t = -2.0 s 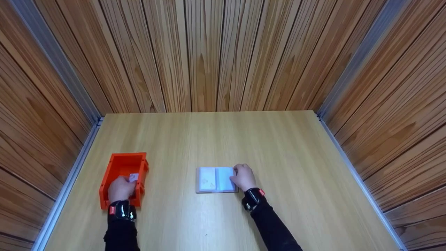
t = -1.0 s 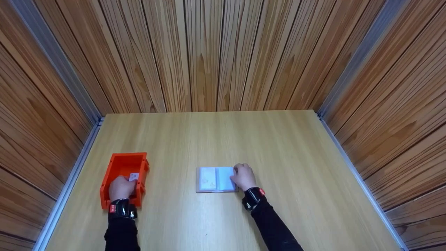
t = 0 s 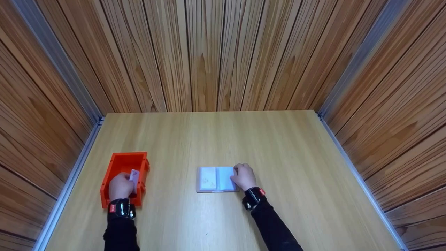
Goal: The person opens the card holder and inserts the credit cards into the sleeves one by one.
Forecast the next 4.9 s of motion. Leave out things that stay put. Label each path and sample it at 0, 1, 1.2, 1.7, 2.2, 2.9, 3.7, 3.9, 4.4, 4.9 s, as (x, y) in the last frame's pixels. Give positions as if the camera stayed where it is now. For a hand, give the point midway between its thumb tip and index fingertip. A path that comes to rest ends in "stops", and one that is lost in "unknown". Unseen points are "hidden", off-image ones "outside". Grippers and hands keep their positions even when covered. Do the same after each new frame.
white credit card with black stripe: (133, 179) (128, 173) (126, 169) (124, 163) (129, 158) (147, 158) (179, 165) (184, 168) (202, 177) (209, 180)
left hand: (134, 182) (124, 172) (122, 169) (120, 164) (125, 158) (144, 158) (176, 165) (183, 167) (201, 175) (208, 179)

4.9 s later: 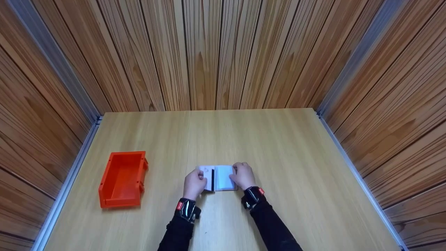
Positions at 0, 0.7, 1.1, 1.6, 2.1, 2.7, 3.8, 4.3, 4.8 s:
white credit card with black stripe: (208, 178) (210, 179) (212, 178) (214, 177) (217, 177) (219, 176) (223, 176) stops
left hand: (207, 178) (210, 179) (211, 178) (213, 176) (217, 175) (218, 176) (222, 177) stops

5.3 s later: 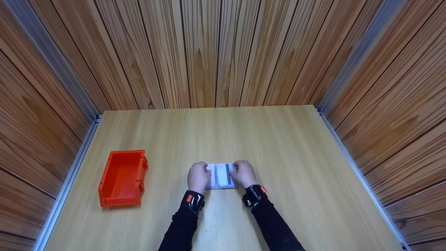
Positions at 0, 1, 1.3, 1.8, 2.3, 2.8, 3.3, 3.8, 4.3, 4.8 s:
left hand: (212, 169) (196, 171) (196, 173) (197, 179) (197, 179) (199, 177) (205, 170) (215, 168) (222, 170) (225, 173)
right hand: (236, 169) (247, 166) (249, 170) stops

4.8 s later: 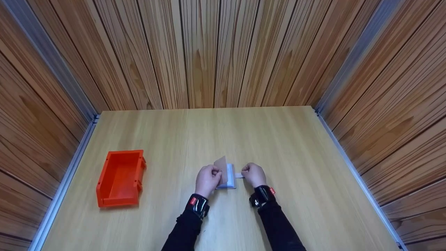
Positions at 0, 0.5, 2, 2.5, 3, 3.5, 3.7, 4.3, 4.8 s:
right hand: (247, 173) (247, 173) (250, 172) (252, 173) (244, 170) (236, 172) (234, 173) stops

